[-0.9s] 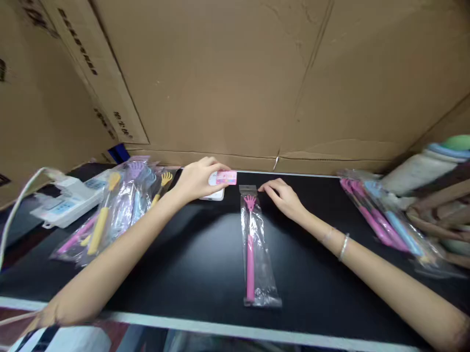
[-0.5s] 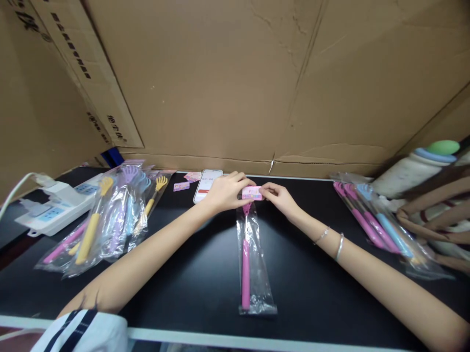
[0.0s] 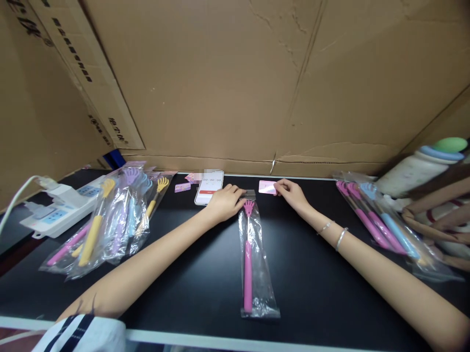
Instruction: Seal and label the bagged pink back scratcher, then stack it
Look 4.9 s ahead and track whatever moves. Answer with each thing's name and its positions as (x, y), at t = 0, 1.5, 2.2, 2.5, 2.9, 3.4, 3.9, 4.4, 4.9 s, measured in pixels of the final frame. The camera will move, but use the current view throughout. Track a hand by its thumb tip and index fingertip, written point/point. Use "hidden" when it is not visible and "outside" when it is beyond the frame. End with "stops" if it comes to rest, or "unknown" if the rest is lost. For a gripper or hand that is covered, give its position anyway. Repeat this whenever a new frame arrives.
bagged pink back scratcher: (251, 251) (254, 270) (255, 271) (256, 269) (255, 266) (255, 266) (255, 266) (257, 271) (257, 271)
pink and white label card: (268, 187) (261, 196) hidden hidden hidden hidden hidden hidden hidden
left hand: (245, 199)/(244, 193) (241, 201)/(243, 202) (245, 199)/(244, 200) (244, 198)/(244, 199) (246, 202)/(246, 196) (242, 193)/(246, 192) (252, 191)/(250, 194) (251, 190)/(251, 195) (250, 194)/(250, 190)
right hand: (275, 185)/(275, 190) (260, 198)/(253, 195) (256, 200)/(249, 202) (257, 197)/(249, 199) (257, 194)/(255, 191) (260, 194)/(254, 191) (258, 200)/(252, 193) (254, 191)/(254, 197) (254, 189)/(254, 194)

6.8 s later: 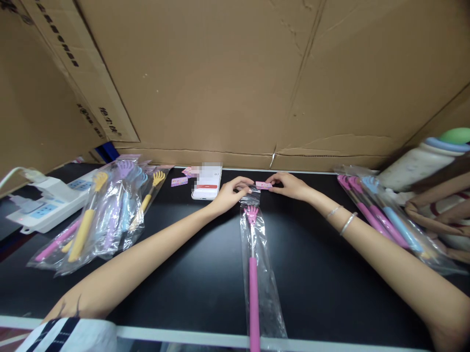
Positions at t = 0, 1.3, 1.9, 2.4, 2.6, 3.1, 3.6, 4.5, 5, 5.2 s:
pink and white label card: (264, 185) (254, 183) (256, 183) (256, 184) (253, 186) (251, 187) stops
left hand: (249, 189)/(252, 184) (251, 190)/(252, 184) (250, 190)/(249, 183) (250, 190)/(249, 182) (250, 190)/(249, 182) (245, 180)/(247, 181) (248, 184)/(246, 180) (244, 180)/(245, 181) stops
right hand: (269, 189)/(266, 185) (261, 182)/(250, 175) (260, 179)/(259, 173) (259, 179)/(252, 178) (257, 183)/(249, 182) (253, 182)/(244, 180) (251, 183)/(252, 186) (250, 185)/(252, 188) (253, 181)/(256, 189) (252, 182)/(257, 189)

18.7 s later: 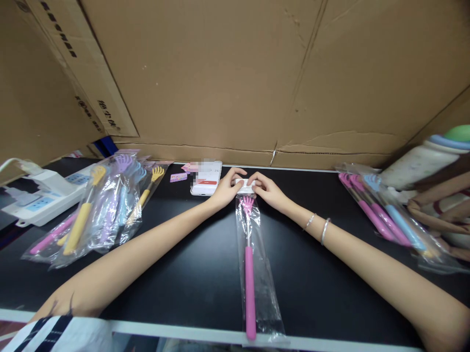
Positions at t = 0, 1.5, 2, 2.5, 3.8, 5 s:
right hand: (253, 190)/(250, 185) (250, 184)/(248, 181) (251, 183)/(251, 180) (251, 182)/(250, 182) (252, 180)/(253, 184) (248, 187)/(253, 182)

